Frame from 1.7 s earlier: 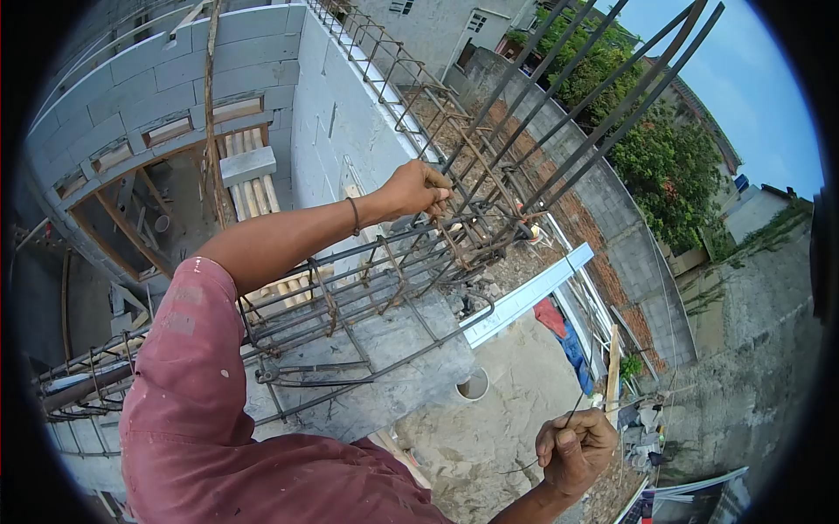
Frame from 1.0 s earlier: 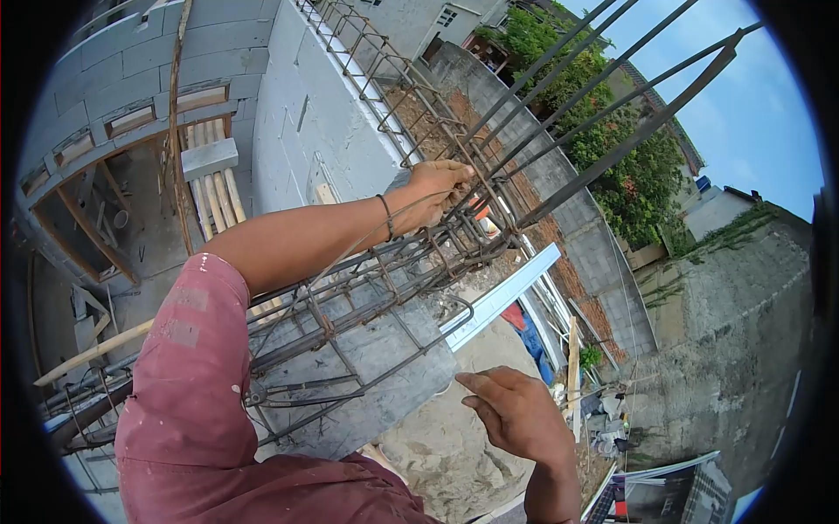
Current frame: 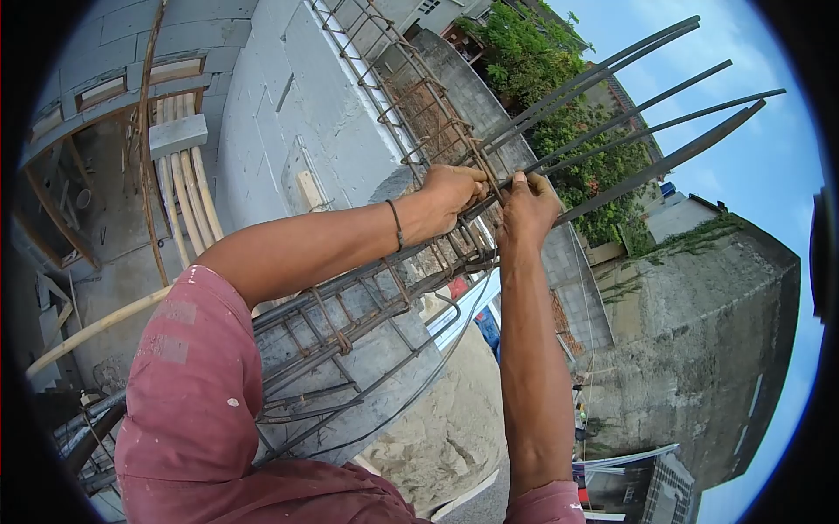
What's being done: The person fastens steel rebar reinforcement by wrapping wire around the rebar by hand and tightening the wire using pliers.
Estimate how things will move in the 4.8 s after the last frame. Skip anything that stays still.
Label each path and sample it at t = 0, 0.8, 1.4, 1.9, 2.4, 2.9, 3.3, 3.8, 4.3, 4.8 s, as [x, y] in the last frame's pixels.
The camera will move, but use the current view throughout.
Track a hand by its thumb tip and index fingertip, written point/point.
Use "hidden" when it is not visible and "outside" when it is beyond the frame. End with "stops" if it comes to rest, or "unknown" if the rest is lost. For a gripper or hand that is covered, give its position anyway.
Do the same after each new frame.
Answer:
thin tie wire: [446, 356] [498, 378] [499, 386] [500, 383] [507, 388] [502, 395] [495, 394] [488, 272] [452, 305] [437, 333]
right hand: [520, 176]/[515, 173] [525, 180]/[519, 190] [511, 201]/[511, 199] [517, 199]/[516, 198] [524, 192]/[525, 196] [525, 201]/[523, 200] [519, 201]/[519, 194] [531, 208]/[527, 187] [487, 229]/[502, 228] [488, 217]/[496, 218]

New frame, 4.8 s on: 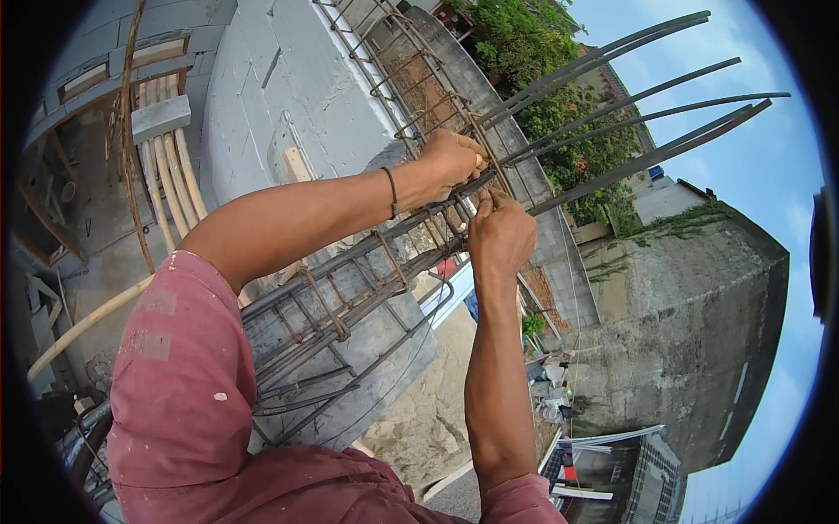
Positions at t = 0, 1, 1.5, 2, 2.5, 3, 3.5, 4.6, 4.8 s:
thin tie wire: [435, 314] [432, 305] [435, 319] [437, 298] [449, 306] [436, 318] [436, 306] [444, 233] [436, 291]
left hand: [478, 159]/[486, 158] [485, 162]/[487, 167] [492, 164]/[494, 165] [501, 158]/[494, 164] [502, 153]/[501, 158] [496, 152]/[500, 162] [499, 157]/[499, 166] [489, 159]/[488, 165] [479, 163]/[483, 162]
right hand: [489, 194]/[496, 195] [489, 207]/[482, 211] [518, 161]/[521, 157] [510, 130]/[502, 118] [543, 129]/[539, 128] [518, 180]/[522, 179] [516, 177]/[521, 176] [493, 184]/[495, 166] [493, 194]/[500, 166]

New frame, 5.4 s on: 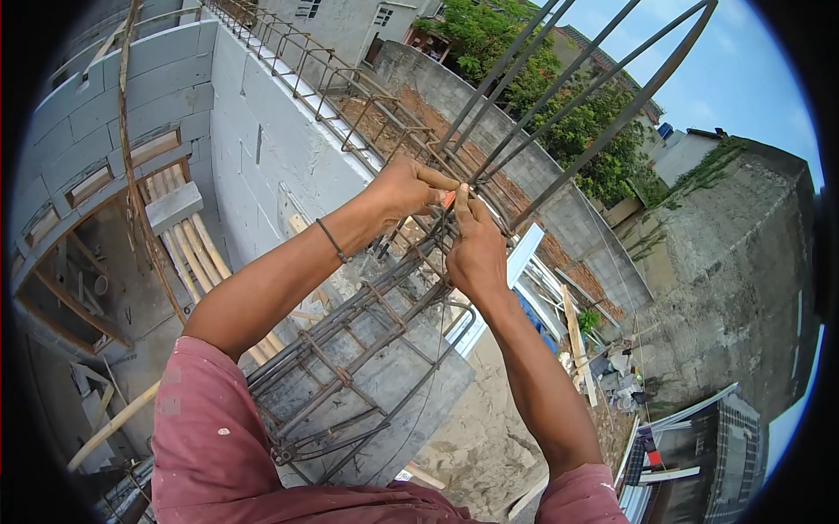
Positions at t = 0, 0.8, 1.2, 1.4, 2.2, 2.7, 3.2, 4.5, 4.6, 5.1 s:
steel pincer pliers: [326, 436] [326, 436] [326, 436] [326, 436] [326, 436] [326, 436] [326, 437] [393, 231] [401, 227] [404, 226]
thin tie wire: [440, 347] [504, 362] [498, 415] [516, 366] [514, 371] [492, 402] [528, 407] [528, 407] [530, 387] [534, 292]
left hand: [446, 196]/[453, 190] [448, 192]/[451, 186] [468, 185]/[456, 198] [468, 189]/[458, 195] [447, 188]/[448, 190] [472, 217]/[485, 198] outside [308, 397]/[290, 371] [308, 399]/[291, 372] [314, 398]/[300, 377]
right hand: [465, 236]/[468, 185] [477, 206]/[479, 199] [480, 235]/[477, 214] [489, 238]/[487, 215] [500, 404]/[490, 375] [484, 405]/[484, 387] [353, 453]/[337, 440] [405, 255]/[386, 193] [418, 248]/[399, 184] [443, 208]/[410, 220]

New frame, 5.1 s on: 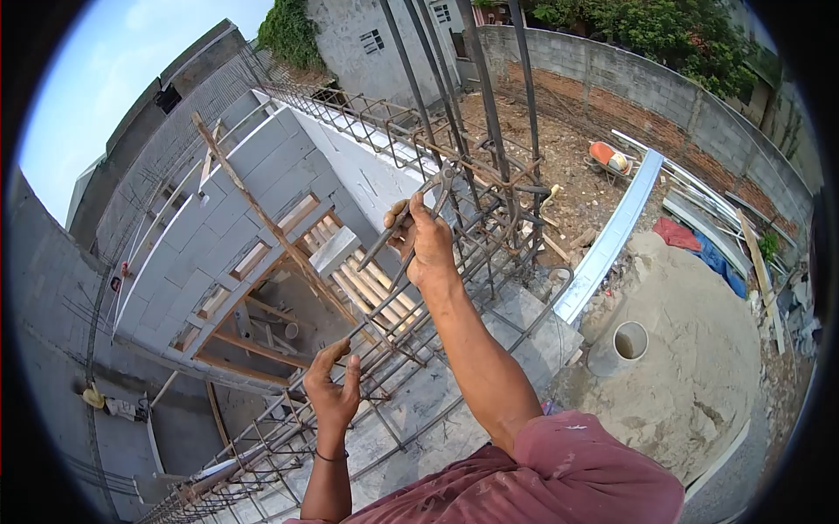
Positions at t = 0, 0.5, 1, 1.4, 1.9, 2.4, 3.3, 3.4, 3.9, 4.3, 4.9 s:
steel pincer pliers: [417, 216] [431, 224] [426, 229] [433, 236] [460, 236] [448, 242] [438, 237] [439, 236] [425, 233] [430, 225] [418, 237]
thin tie wire: [492, 242] [489, 261] [533, 350] [535, 373] [510, 293] hidden hidden hidden hidden hidden [439, 387]
left hand: [354, 357]/[345, 343] [399, 177]/[405, 190] [463, 187]/[439, 200] [478, 201]/[457, 220] [478, 199]/[476, 218] [466, 202]/[460, 218] [467, 196]/[459, 213] [470, 196]/[462, 213] [466, 197]/[458, 206] [454, 207]/[443, 215] [467, 194]/[456, 205]
right hand: [420, 192]/[401, 213] [446, 206]/[436, 230] [403, 222]/[404, 234] [410, 219]/[408, 234] [449, 238]/[441, 251] [426, 257]/[423, 265] [411, 265]/[418, 274] [403, 269]/[409, 281] [397, 262]/[388, 264] [389, 252]/[395, 249] [392, 245]/[384, 252]

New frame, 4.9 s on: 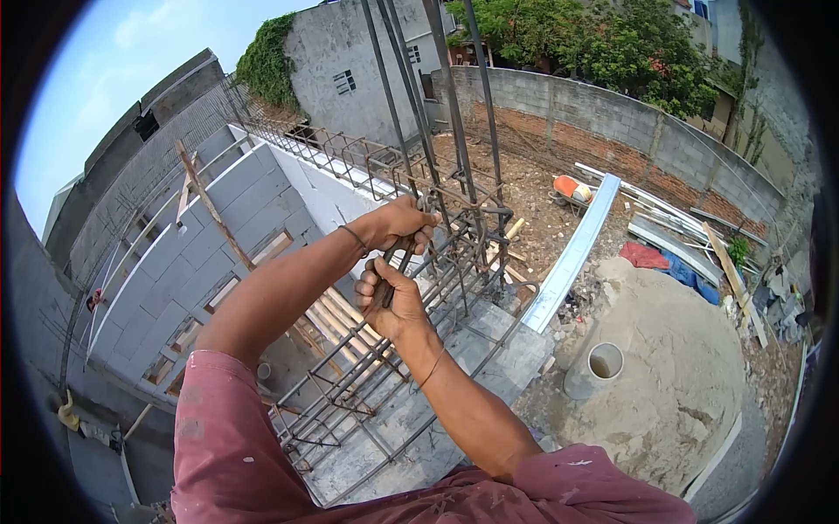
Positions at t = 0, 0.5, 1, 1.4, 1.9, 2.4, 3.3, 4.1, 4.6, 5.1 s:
steel pincer pliers: [399, 255] [411, 252] [390, 246] [368, 271] [431, 378] [473, 409] [470, 401] [462, 396] [463, 399] [439, 404]
thin tie wire: [430, 367] [387, 347] [339, 322] [299, 300] [407, 435] [440, 439] [443, 468] [427, 398] [429, 395] [405, 400]
left hand: [441, 216]/[432, 226] [444, 218]/[432, 230] [433, 220]/[415, 228] [390, 219]/[392, 232] [436, 374]/[452, 360] [455, 423]/[461, 413] [445, 399]/[440, 390] [430, 400]/[420, 395] [430, 400]/[430, 395] [413, 389]/[409, 385]
right hand: [379, 257]/[372, 264] [402, 258]/[397, 265] [353, 256]/[364, 262] [362, 332]/[373, 328] [433, 433]/[458, 407] [462, 458]/[453, 462] [456, 449]/[443, 435] [451, 446]/[436, 432] [443, 451]/[431, 434] [443, 455]/[421, 438]

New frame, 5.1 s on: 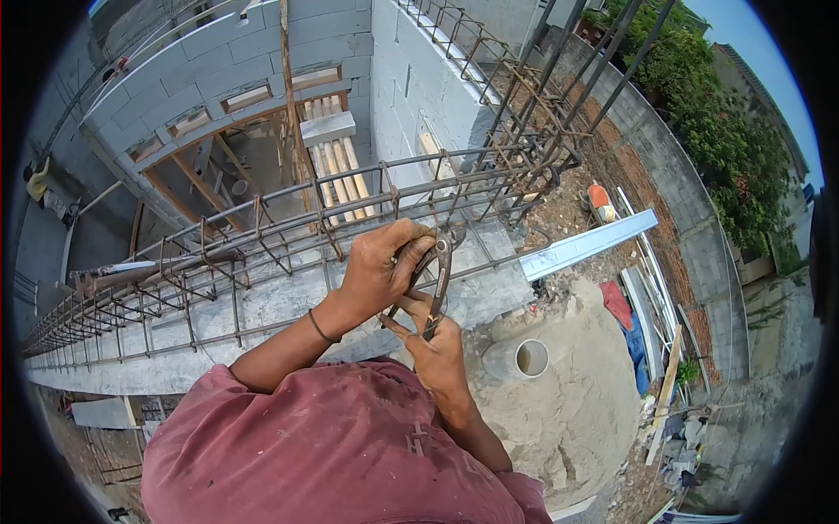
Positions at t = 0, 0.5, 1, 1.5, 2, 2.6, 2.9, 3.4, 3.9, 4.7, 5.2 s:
steel pincer pliers: [431, 276] [402, 313] [417, 276] [412, 271] stops
thin tie wire: [413, 249] [408, 242] [244, 81] [452, 134] [418, 233] [574, 367] [554, 413] [513, 428] [568, 383] [559, 397] [588, 374]
left hand: [428, 242]/[425, 237] [359, 157]/[370, 177] [234, 116]/[256, 120] [348, 186]/[371, 184] [318, 140]/[332, 145] [478, 365]/[485, 358] [488, 407]/[476, 407] [437, 373]/[429, 395] [454, 332]/[452, 347] [510, 350]/[517, 342] [602, 55]/outside
right hand: [405, 331]/[395, 301] [420, 352]/[419, 346] [428, 293]/[435, 284] [384, 326]/[413, 280] [455, 339]/[466, 313] [572, 395]/[571, 386] [582, 403]/[577, 396] [537, 382]/[541, 368] [470, 377]/[473, 362] [491, 370]/[480, 361] [574, 386]/[557, 381]

